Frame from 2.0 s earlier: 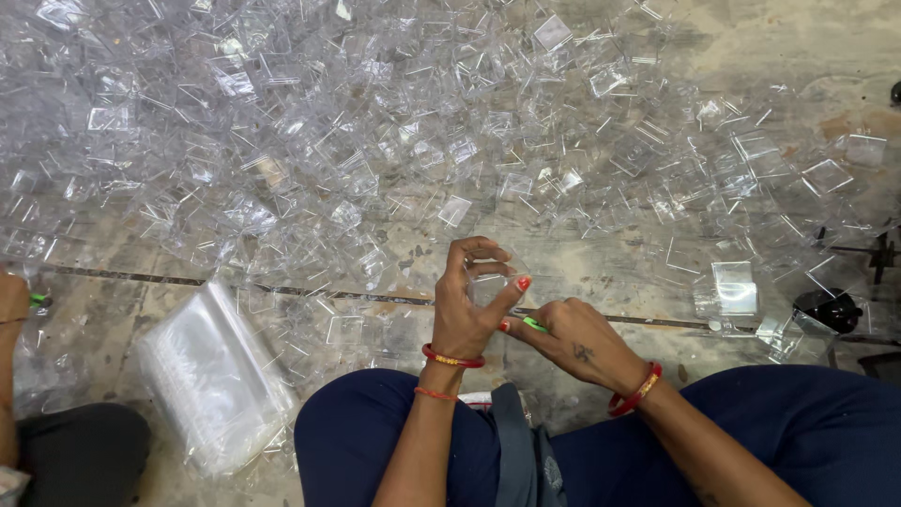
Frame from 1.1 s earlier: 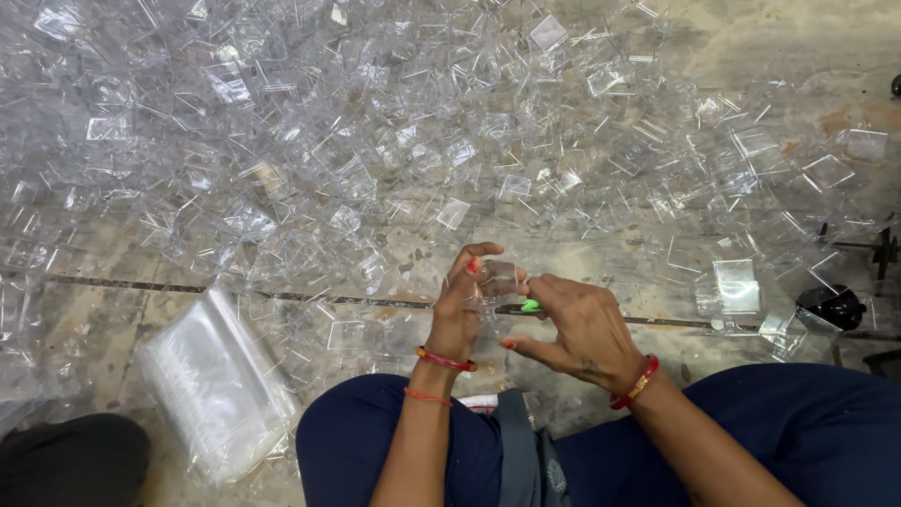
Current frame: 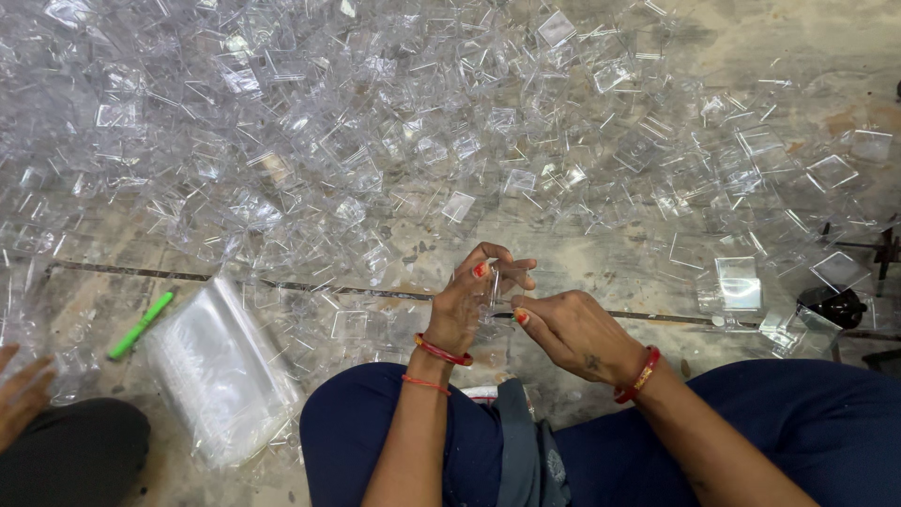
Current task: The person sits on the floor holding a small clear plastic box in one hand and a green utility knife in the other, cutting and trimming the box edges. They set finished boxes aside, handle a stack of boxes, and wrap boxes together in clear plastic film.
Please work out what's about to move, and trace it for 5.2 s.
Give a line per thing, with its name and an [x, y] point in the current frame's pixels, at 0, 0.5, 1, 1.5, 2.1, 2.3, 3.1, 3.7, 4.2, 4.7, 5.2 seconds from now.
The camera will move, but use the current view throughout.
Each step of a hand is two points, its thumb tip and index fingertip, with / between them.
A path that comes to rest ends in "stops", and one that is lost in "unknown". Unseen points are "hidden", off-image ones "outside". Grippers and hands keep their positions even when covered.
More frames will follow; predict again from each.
green utility knife: hidden hidden [560, 273] [560, 262] [561, 266] [559, 264] [538, 264] [542, 271] [548, 276] [570, 257] [562, 261]
left hand: [485, 267]/[509, 262] [498, 273]/[518, 255] [518, 302]/[491, 241] outside unknown
right hand: [521, 313]/[525, 321] [535, 314]/[548, 356] [547, 282]/[559, 269] [546, 270]/[556, 261] [549, 276]/[555, 268] [547, 274]/[552, 265] [530, 274]/[536, 266] [535, 280]/[539, 271] [539, 284]/[543, 278] [561, 264]/[567, 255] [564, 267]/[556, 254]

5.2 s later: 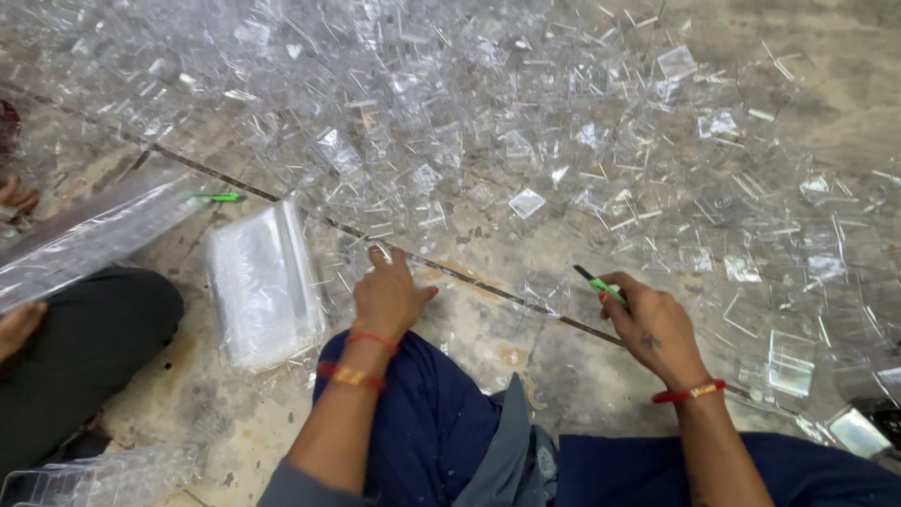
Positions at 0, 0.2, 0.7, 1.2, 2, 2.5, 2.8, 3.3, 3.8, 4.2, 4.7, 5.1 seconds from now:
green utility knife: [607, 290] [612, 281] [559, 319] [547, 328] [547, 301] [531, 329] [526, 333] [529, 327] [524, 332] [544, 327] [550, 353] [537, 329]
small clear plastic box: [384, 259] [404, 265] [511, 323] [498, 328] [504, 324] [483, 323] [480, 322] [486, 320] [482, 313] [490, 322] [516, 318] [500, 325]
left hand: [429, 291]/[392, 252] [424, 283]/[407, 250] [491, 337]/[473, 242] [484, 327]/[469, 237] [459, 286]/[491, 281] [455, 287]/[509, 283] [454, 287]/[505, 283] [449, 287]/[496, 281] [461, 288]/[483, 275] [490, 301]/[485, 270] [496, 310]/[505, 271] [468, 287]/[510, 284]
right hand: [607, 296]/[602, 282] [609, 288]/[607, 273] [532, 323]/[524, 320] [519, 342]/[515, 325] [549, 308]/[532, 298] [539, 330]/[533, 322] [536, 334]/[529, 327] [530, 331]/[527, 318] [531, 323]/[522, 342] [507, 360]/[519, 320] [561, 317]/[522, 334] [542, 332]/[538, 333]

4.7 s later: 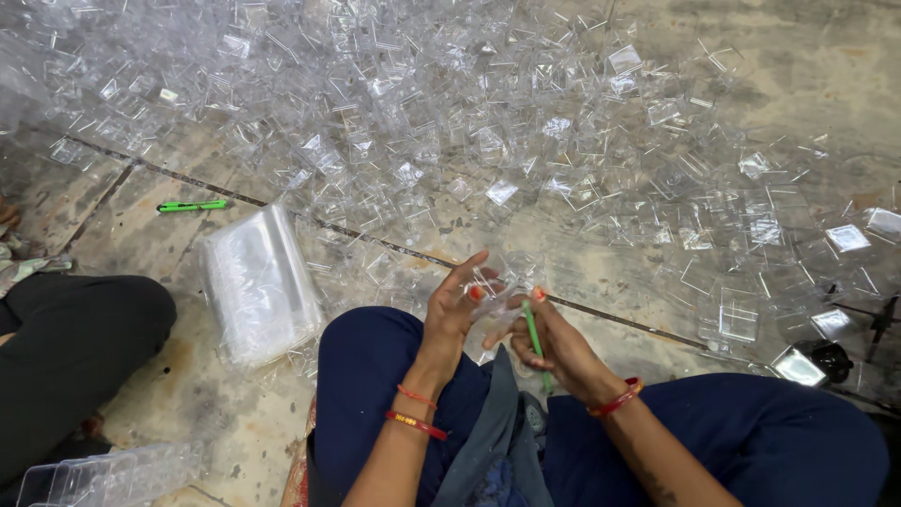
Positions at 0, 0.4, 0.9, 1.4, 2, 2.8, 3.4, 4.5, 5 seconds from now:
green utility knife: [532, 328] [519, 305] [539, 306] [563, 298] [565, 325] [552, 322] [547, 316] [559, 315] [551, 311]
small clear plastic box: [498, 292] [485, 300] [476, 299] [512, 309] [507, 314] [500, 308] stops
left hand: [480, 290]/[486, 256] [453, 272]/[492, 269] [499, 308]/[481, 257] [529, 348]/[522, 280] [531, 348]/[518, 283] [528, 326]/[498, 268] [524, 323]/[484, 280] [528, 330]/[489, 267] [520, 321]/[484, 276]
right hand: [540, 294]/[506, 313] [523, 307]/[520, 309] [546, 293]/[543, 304] [530, 347]/[564, 306] [541, 332]/[565, 324] [530, 324]/[548, 322] [514, 332]/[539, 309] [533, 316]/[549, 333] [515, 324]/[545, 310]

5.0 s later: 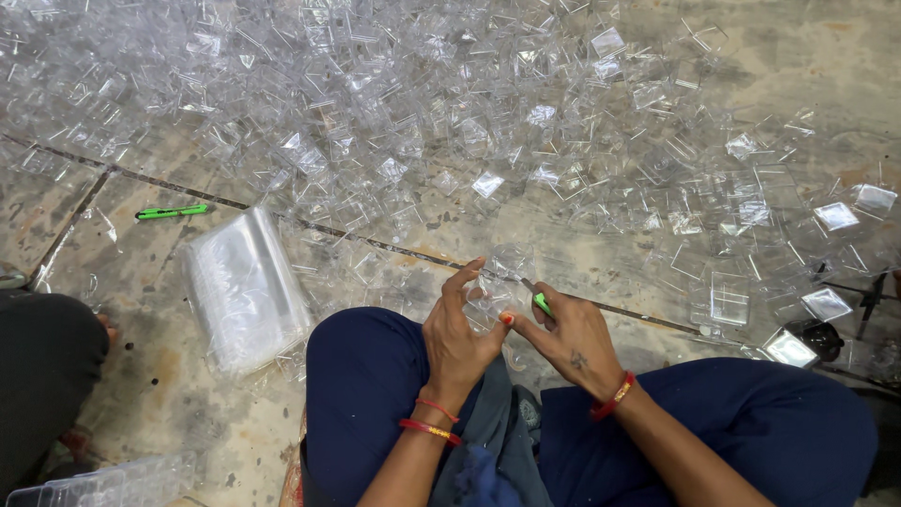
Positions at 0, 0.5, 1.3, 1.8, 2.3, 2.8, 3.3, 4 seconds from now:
green utility knife: [542, 303] [540, 308] [552, 295] [588, 240] [555, 249] [604, 284] [554, 305] [558, 305]
small clear plastic box: [489, 303] [490, 302] [498, 299] [550, 244] [509, 265] stops
small clear plastic box: hidden hidden [375, 269] [375, 269] [375, 269] [367, 246] [466, 291] [498, 320]
left hand: [512, 314]/[473, 271] [504, 313]/[480, 264] [507, 317]/[488, 277] [481, 293]/[439, 248] [461, 271]/[462, 244] [383, 267]/[373, 222] [430, 270]/[457, 250] [496, 345]/[499, 273]
right hand: [507, 318]/[537, 302] [513, 315]/[534, 313] [533, 297]/[536, 281] [547, 270]/[564, 214] [529, 284]/[536, 217] [603, 289]/[594, 250] [546, 302]/[539, 277] [519, 345]/[553, 317]

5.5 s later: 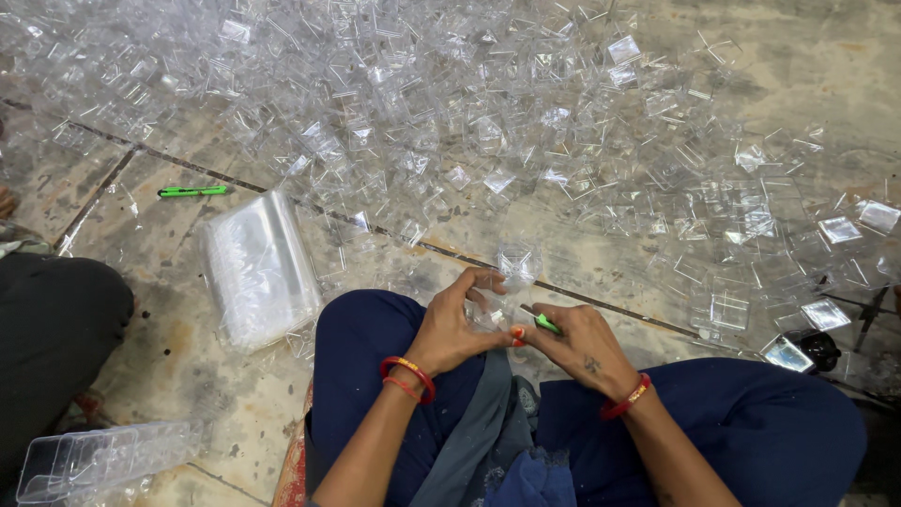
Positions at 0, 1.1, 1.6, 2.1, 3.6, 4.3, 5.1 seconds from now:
green utility knife: [546, 323] [520, 327] [522, 307] [507, 311] [498, 329] [509, 354] [519, 339]
small clear plastic box: [489, 313] [480, 300] [471, 286] [474, 297] [480, 301] [487, 324] [494, 286]
left hand: [519, 340]/[500, 278] [500, 314]/[466, 262] [450, 268]/[465, 254] [447, 271]/[489, 264] [448, 274]/[494, 272] [479, 293]/[520, 280] [488, 282]/[491, 248]
right hand: [519, 330]/[534, 317] [494, 328]/[515, 324] [534, 308]/[520, 310] [515, 322]/[506, 300] [507, 339]/[505, 320] [516, 365]/[499, 349] [487, 346]/[535, 367]

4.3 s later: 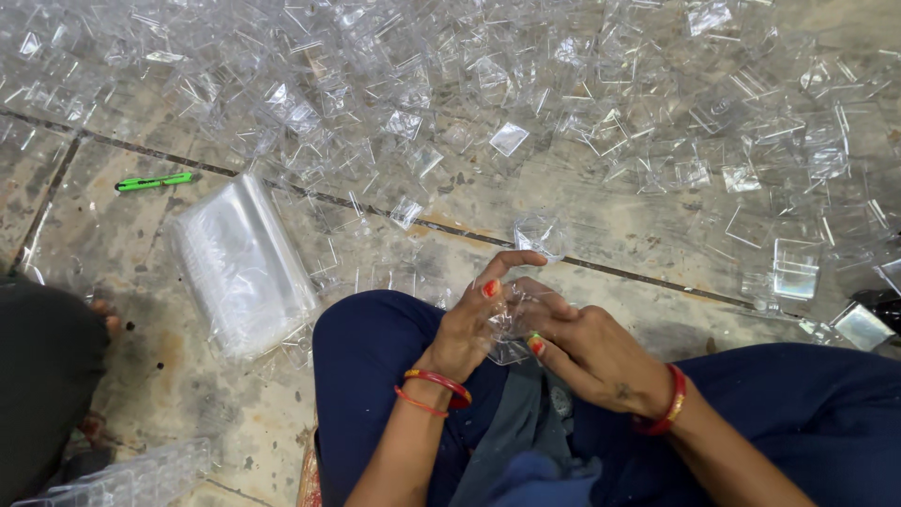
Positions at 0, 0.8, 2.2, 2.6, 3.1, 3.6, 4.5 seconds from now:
green utility knife: [534, 339] [544, 321] [546, 310] [544, 312] [551, 312] [553, 324] [572, 307]
small clear plastic box: [512, 324] [512, 281] [502, 275] [492, 273] [504, 286] [512, 286] [527, 270]
left hand: [498, 284]/[542, 258] [508, 270]/[506, 222] [502, 271]/[490, 226] [487, 269]/[468, 230] [503, 275]/[490, 232] [530, 281]/[511, 234] [506, 281]/[512, 218]
right hand: [543, 352]/[522, 334] [509, 333]/[563, 351] [509, 324]/[537, 314] [512, 309]/[536, 330] [517, 325]/[534, 313] [524, 330]/[553, 337] [545, 305]/[525, 298]

